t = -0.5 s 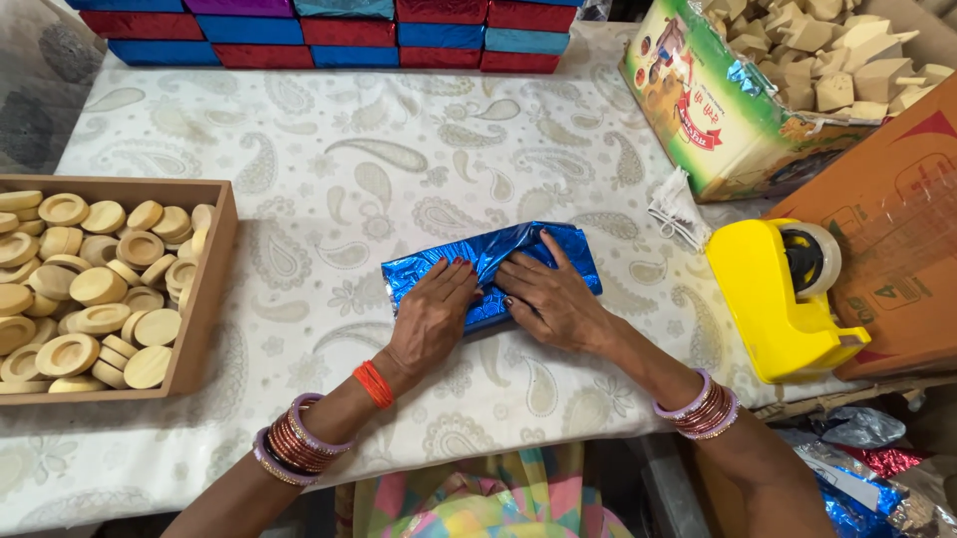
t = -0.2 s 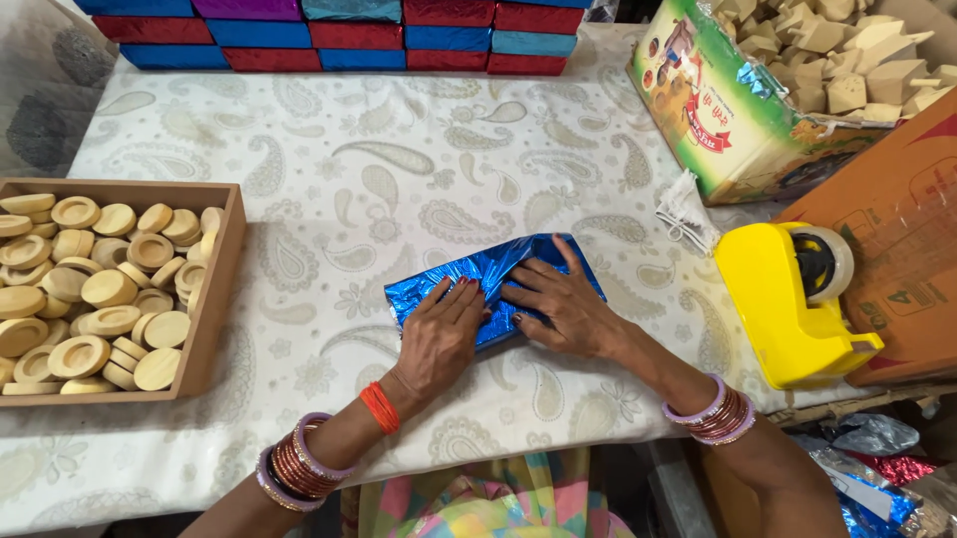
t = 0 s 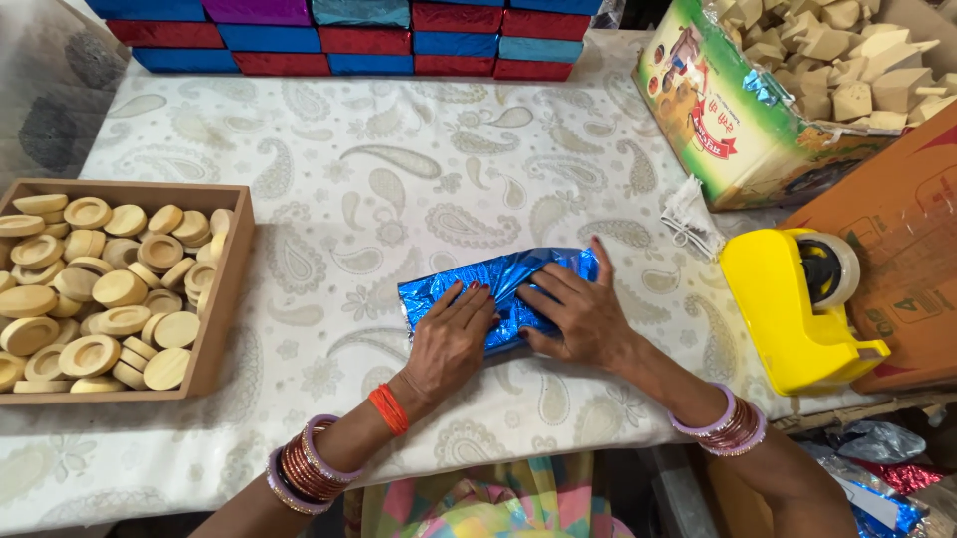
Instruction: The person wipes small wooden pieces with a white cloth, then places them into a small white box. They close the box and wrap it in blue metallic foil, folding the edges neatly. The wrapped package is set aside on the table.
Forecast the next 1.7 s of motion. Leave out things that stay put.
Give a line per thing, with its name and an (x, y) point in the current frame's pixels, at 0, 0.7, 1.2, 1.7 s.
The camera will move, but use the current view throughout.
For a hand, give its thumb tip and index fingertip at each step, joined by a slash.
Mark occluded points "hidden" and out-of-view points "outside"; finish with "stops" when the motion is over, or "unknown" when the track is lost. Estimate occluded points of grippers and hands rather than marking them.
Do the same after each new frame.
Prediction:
right hand: (524, 329)/(523, 293) (544, 288)/(542, 265) (546, 325)/(544, 315) (529, 322)/(534, 274)

